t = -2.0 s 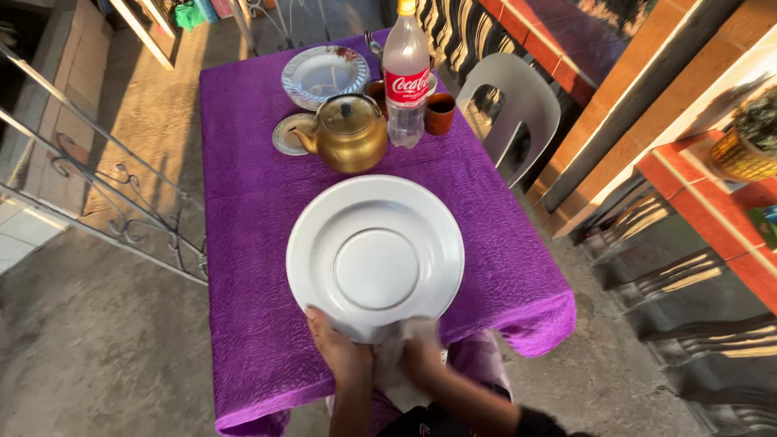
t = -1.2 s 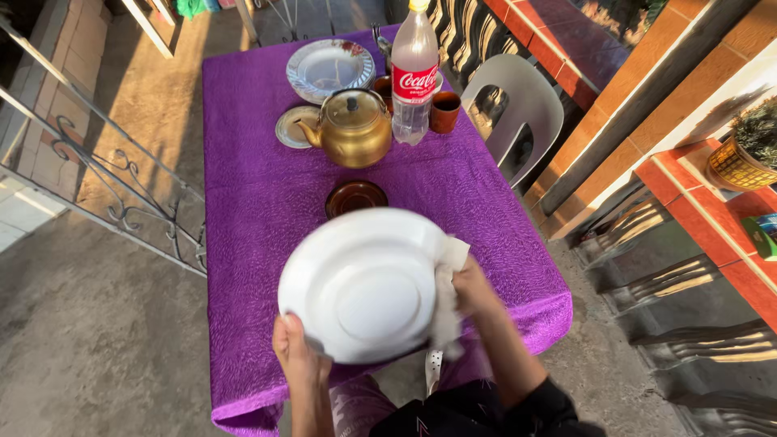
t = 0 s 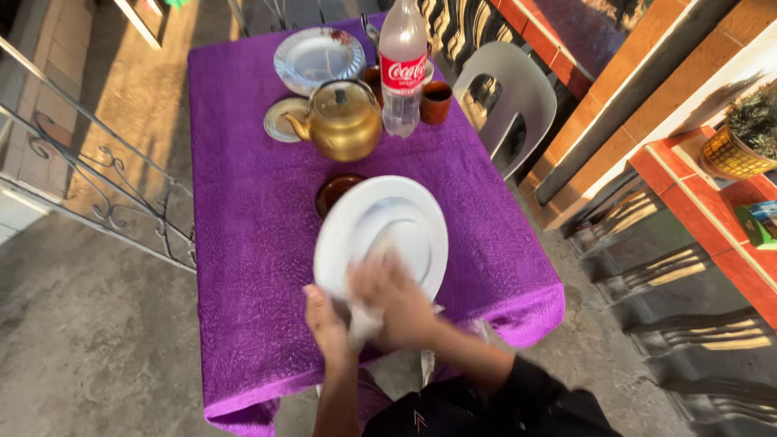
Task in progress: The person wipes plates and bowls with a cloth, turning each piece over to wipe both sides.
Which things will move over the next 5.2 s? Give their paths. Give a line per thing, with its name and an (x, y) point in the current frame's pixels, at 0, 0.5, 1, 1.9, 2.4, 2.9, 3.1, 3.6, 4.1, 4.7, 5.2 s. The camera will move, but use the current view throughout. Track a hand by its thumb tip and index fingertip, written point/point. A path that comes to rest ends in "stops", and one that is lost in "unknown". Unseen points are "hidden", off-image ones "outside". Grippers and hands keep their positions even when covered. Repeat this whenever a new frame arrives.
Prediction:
white plate with rose pattern: (381, 249) (383, 270) (391, 275) (389, 274) (379, 242) (365, 280) (381, 290) (393, 283) (405, 291) (389, 297) (386, 301)
white wiping cloth: (369, 303) (341, 248) (333, 245) (343, 250) (437, 294) (398, 324) (430, 235) (389, 220) (377, 275) (358, 359) (355, 342)
left hand: (308, 289)/(328, 273) (326, 289)/(334, 274) (317, 295)/(344, 277) (315, 295)/(342, 276) (299, 287)/(315, 267) (321, 314)/(333, 293) (334, 317)/(348, 289) (343, 323)/(357, 300) (348, 323)/(367, 307) (315, 325)/(336, 307) (321, 323)/(346, 310)
right hand: (372, 332)/(355, 295) (359, 300)/(333, 265) (334, 274)/(325, 230) (343, 268)/(324, 231) (446, 266)/(456, 242) (405, 342)/(386, 336) (462, 235)/(465, 226) (393, 272)/(392, 250) (359, 314)/(358, 274) (372, 426)/(345, 383) (372, 404)/(355, 347)

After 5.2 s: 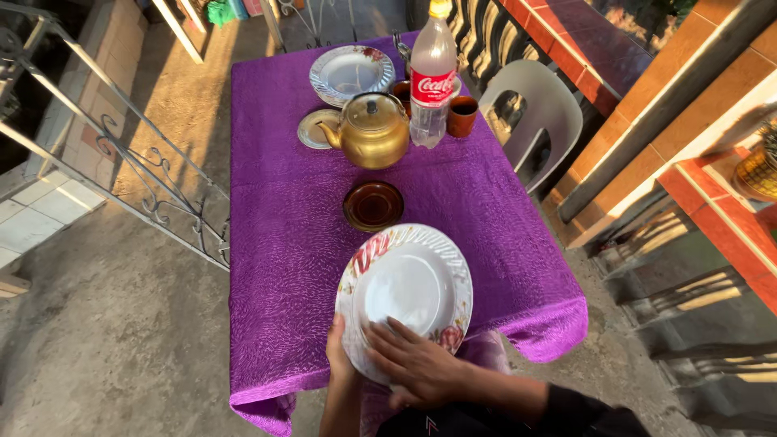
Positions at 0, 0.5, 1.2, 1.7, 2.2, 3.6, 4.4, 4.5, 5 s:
white plate with rose pattern: (404, 301) (395, 293) (365, 297) (368, 290) (373, 286) (416, 296) (380, 277) (376, 278) (389, 288)
white wiping cloth: (374, 335) (369, 343) (410, 292) (415, 291) (408, 356) (375, 302) (385, 348) (409, 313) (394, 341)
left hand: (341, 317)/(365, 307) (323, 311)/(347, 292) (297, 324)/(321, 298) (305, 309)/(329, 294) (302, 313)/(322, 283) (357, 321)/(370, 311) (317, 310)/(336, 285) (311, 310)/(329, 282) (322, 320)/(341, 293)
right hand: (387, 397)/(374, 340) (384, 410)/(361, 359) (404, 331)/(405, 284) (407, 327)/(401, 277) (408, 391)/(394, 334) (375, 318)/(367, 313) (393, 360)/(381, 342) (412, 326)/(402, 325) (404, 367)/(387, 326)

